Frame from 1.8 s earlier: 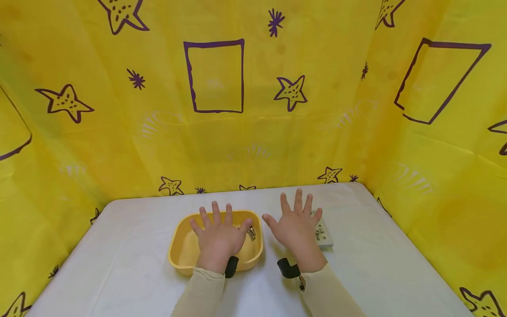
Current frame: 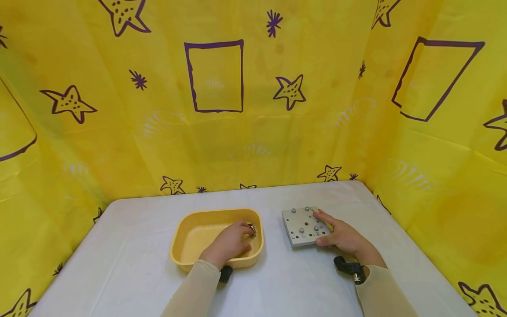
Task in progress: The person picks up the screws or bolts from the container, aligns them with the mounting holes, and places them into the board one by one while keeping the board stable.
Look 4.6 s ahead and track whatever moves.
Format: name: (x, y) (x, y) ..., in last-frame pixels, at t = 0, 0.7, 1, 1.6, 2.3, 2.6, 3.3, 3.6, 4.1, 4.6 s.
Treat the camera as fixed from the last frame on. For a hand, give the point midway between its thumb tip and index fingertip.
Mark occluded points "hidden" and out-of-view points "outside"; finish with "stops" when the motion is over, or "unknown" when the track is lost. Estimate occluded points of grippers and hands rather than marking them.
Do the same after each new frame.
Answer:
small silver screw: hidden hidden (251, 231) (242, 228) (261, 207) (277, 209) (284, 212) (286, 214) stops
left hand: (248, 243) (249, 246) (248, 248) (248, 230) (259, 206) (274, 205) (282, 210) (283, 212) (285, 213) (281, 208)

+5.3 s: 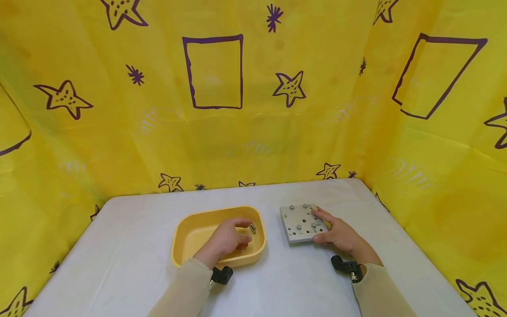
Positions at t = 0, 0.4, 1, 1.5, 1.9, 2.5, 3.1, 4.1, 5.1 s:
small silver screw: hidden hidden hidden hidden hidden (246, 228) (252, 217) (287, 218) (288, 224)
left hand: (249, 234) (251, 237) (252, 239) (253, 245) (251, 244) (250, 233) (253, 212) (288, 219) (289, 227)

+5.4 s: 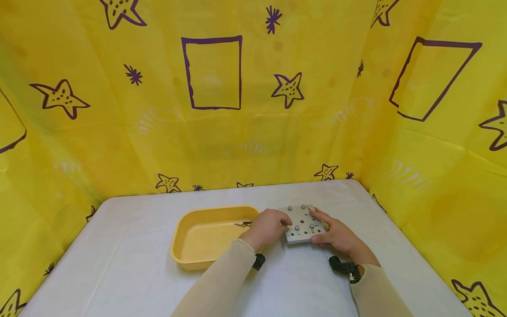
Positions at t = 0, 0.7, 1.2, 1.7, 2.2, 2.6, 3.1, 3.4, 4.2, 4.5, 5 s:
small silver screw: (238, 225) hidden hidden (241, 226) (240, 225) (239, 225) (238, 224) (237, 219) (238, 207) (247, 208) (280, 215)
left hand: (287, 228) (241, 220) (242, 230) (239, 235) (239, 239) (239, 235) (239, 230) (238, 222) (235, 204) (244, 205) (281, 218)

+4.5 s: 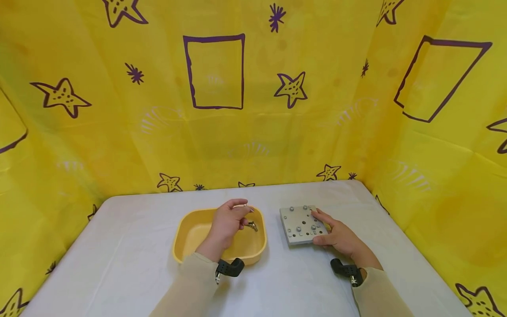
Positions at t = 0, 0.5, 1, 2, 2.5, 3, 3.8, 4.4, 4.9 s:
small silver screw: (249, 209) (282, 216) (293, 227) (293, 232) stops
left hand: (246, 206) (283, 220) (294, 229) (294, 225) (254, 216) (256, 232) (255, 241) (253, 234) (253, 222)

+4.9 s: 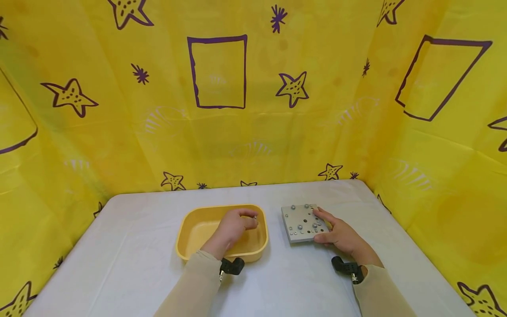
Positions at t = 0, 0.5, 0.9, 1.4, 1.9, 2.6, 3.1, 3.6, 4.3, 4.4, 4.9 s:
large silver bolt: (256, 217) (264, 208) (289, 210) (299, 212) (304, 217) stops
left hand: (255, 220) (264, 210) (289, 212) (299, 212) (303, 216) (304, 218) (271, 219) (251, 231) (251, 234) (251, 233) (255, 224)

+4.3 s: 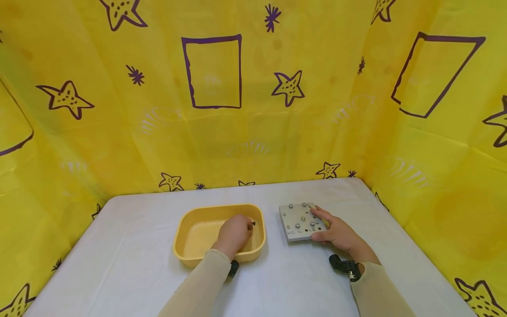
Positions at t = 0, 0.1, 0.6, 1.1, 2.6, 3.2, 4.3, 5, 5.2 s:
silver bolt: (250, 225) (251, 225) (252, 218) (271, 208) (309, 207) (307, 212) stops
left hand: (248, 233) (248, 233) (252, 224) (270, 202) (306, 209) (299, 210) (252, 228) (254, 235) (254, 228)

